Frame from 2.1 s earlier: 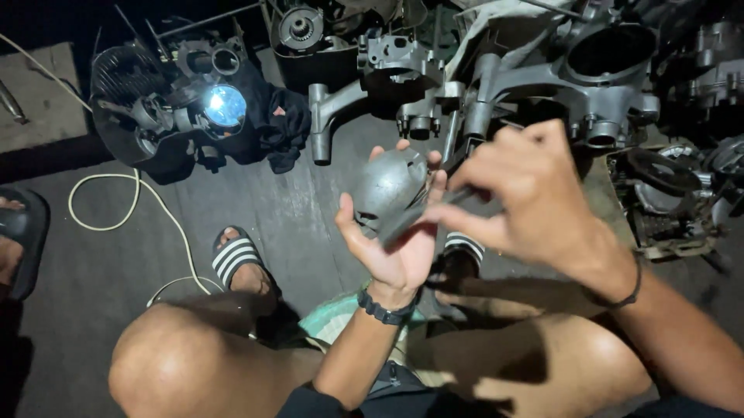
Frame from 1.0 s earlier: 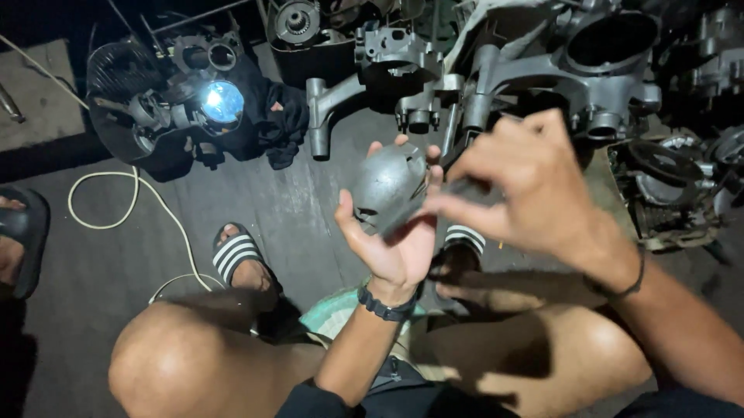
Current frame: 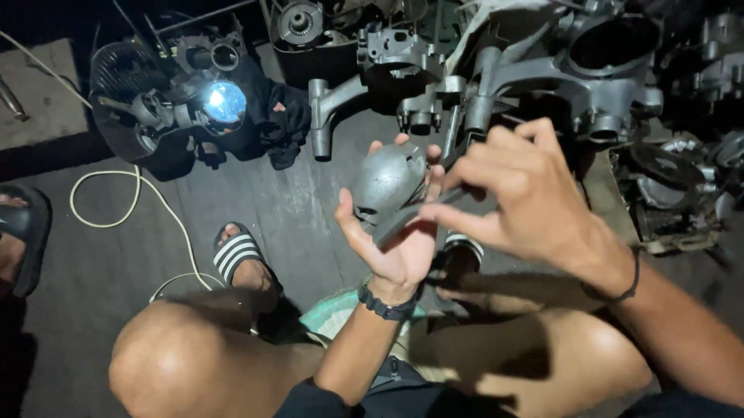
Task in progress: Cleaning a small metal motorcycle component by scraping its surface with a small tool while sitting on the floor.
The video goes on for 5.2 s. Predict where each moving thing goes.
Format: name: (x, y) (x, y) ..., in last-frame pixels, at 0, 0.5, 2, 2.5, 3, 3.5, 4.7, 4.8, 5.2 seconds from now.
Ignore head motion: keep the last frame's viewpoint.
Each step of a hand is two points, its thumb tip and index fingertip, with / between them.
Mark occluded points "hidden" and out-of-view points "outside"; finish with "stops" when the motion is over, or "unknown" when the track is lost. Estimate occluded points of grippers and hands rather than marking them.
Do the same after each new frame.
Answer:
small dark wire brush: (420, 212) (418, 214) (429, 200) (432, 194) (439, 186) (441, 184) (441, 171) (431, 191) (436, 185)
right hand: (424, 210)/(455, 192) (427, 214)/(454, 197) (427, 203)/(461, 184) (432, 194)/(466, 182) (440, 189)/(472, 174) (445, 185)/(479, 171) (445, 169)/(483, 154) (429, 193)/(471, 178) (437, 183)/(475, 173)

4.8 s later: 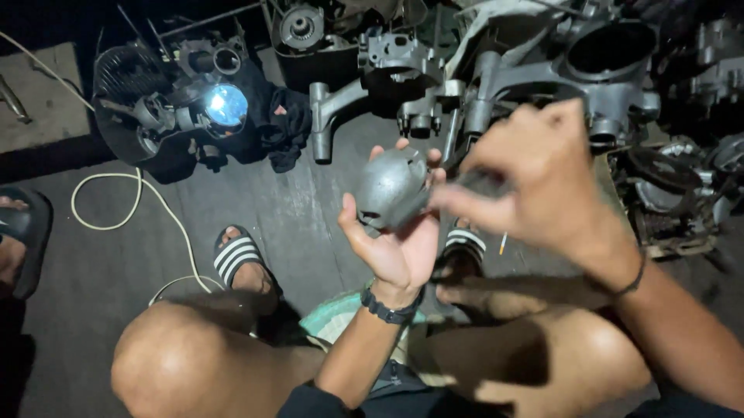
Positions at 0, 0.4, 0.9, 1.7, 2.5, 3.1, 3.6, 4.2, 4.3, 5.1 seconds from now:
small dark wire brush: (432, 194) (437, 188) (434, 199) (440, 187) (446, 176) (433, 207) (435, 203) (424, 216) (447, 175) (441, 185)
right hand: (430, 196)/(472, 181) (439, 186)/(476, 177) (433, 207)/(469, 187) (440, 191)/(477, 178) (452, 173)/(485, 162) (434, 209)/(467, 190) (437, 204)/(473, 190) (423, 221)/(451, 196) (453, 175)/(488, 160) (443, 189)/(482, 173)

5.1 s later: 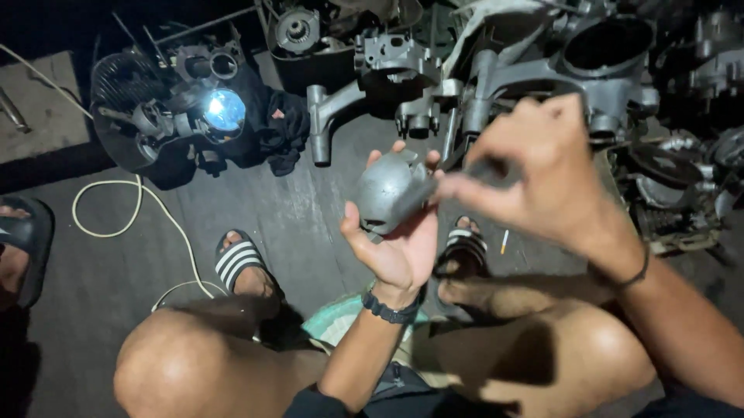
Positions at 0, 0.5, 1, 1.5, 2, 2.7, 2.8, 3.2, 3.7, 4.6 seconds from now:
domed gray metal cover: (393, 190) (395, 192) (400, 192) (409, 203) (417, 209) (408, 204) (411, 204) (417, 197) (416, 182) (403, 194)
small dark wire brush: (437, 186) (442, 183) (452, 176) (451, 187) (459, 194) (456, 177) (460, 191) (437, 222) (432, 207) (427, 223)
left hand: (348, 206)/(377, 153) (351, 207)/(379, 154) (363, 213)/(390, 152) (371, 204)/(400, 178) (383, 221)/(407, 172) (385, 221)/(392, 159) (392, 227)/(389, 157) (399, 226)/(397, 142) (400, 190)/(413, 128) (372, 189)/(403, 135)
right hand: (440, 190)/(478, 173) (450, 184)/(484, 172) (455, 176)/(497, 165) (449, 185)/(496, 176) (460, 197)/(488, 183) (462, 183)/(486, 166) (454, 223)/(460, 160) (427, 252)/(427, 155) (418, 241)/(436, 137) (426, 221)/(453, 198)

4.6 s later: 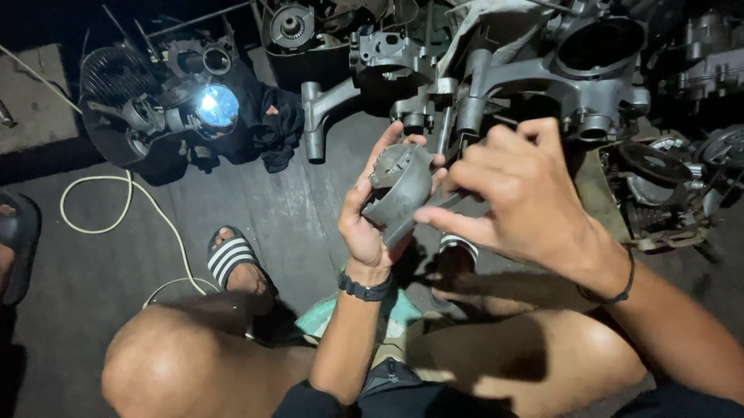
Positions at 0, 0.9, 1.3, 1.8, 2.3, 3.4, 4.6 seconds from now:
domed gray metal cover: (399, 186) (398, 181) (402, 184) (397, 185) (389, 184) (383, 177) (394, 187)
small dark wire brush: (423, 215) (444, 177) (420, 218) (413, 216) (405, 228) (420, 188) (441, 175)
left hand: (367, 181)/(399, 126) (373, 186)/(385, 124) (379, 188)/(389, 126) (371, 190)/(380, 130) (362, 189)/(364, 132) (362, 183)/(359, 129) (373, 194)/(378, 134)
right hand: (422, 213)/(450, 190) (436, 170)/(480, 164) (417, 214)/(449, 194) (426, 212)/(444, 197) (428, 232)/(424, 221) (436, 194)/(451, 191) (452, 170)/(462, 163)

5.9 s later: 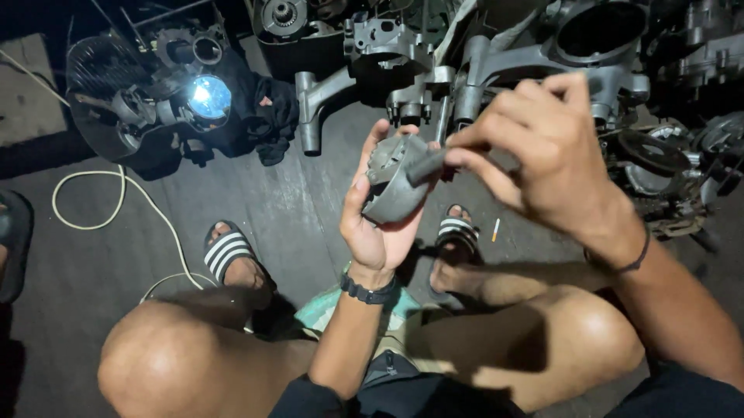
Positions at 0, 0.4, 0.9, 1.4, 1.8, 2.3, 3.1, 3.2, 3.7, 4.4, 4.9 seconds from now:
domed gray metal cover: (398, 179) (400, 189) (396, 188) (398, 191) (400, 193) (380, 187) (375, 184) (382, 185) (390, 191) (382, 197) (384, 192)
small dark wire brush: (437, 161) (417, 214) (417, 208) (430, 165) (434, 168) (429, 169) (425, 179) (417, 179) (419, 171) (408, 204) (403, 212)
left hand: (367, 181)/(383, 124) (367, 190)/(397, 133) (362, 190)/(395, 133) (365, 199)/(388, 133) (367, 200)/(394, 134) (341, 186)/(373, 126) (338, 181)/(364, 131) (347, 183)/(370, 133) (357, 189)/(383, 136) (345, 196)/(374, 142) (350, 198)/(368, 146)
right hand: (449, 152)/(462, 146) (423, 205)/(436, 201) (427, 204)/(436, 196) (444, 175)/(458, 171) (450, 181)/(462, 178) (448, 180)/(456, 177) (443, 186)/(443, 168) (436, 188)/(434, 172) (434, 182)/(445, 174) (428, 214)/(434, 201) (423, 218)/(433, 211)

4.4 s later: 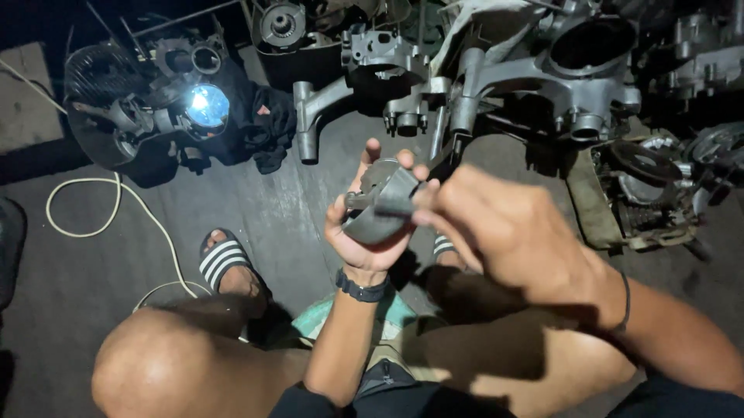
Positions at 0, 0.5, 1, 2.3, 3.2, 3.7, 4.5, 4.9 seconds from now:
domed gray metal cover: (380, 202) (382, 198) (380, 189) (380, 184) (396, 193) (401, 189) (401, 178) (402, 185)
small dark wire brush: (406, 210) (401, 217) (396, 220) (397, 213) (430, 199) (445, 168) (438, 163) (446, 171)
left hand: (343, 201)/(372, 147) (348, 203)/(366, 152) (350, 193)/(361, 144) (351, 185)/(359, 138) (366, 179)/(412, 147) (361, 161)/(411, 146) (358, 164)/(401, 148) (361, 163)/(416, 157)
right hand: (426, 220)/(431, 207) (421, 223)/(431, 217) (413, 224)/(434, 228) (414, 220)/(422, 214) (477, 192)/(447, 182) (432, 228)/(422, 157) (418, 211)/(427, 157) (443, 167)/(463, 161)

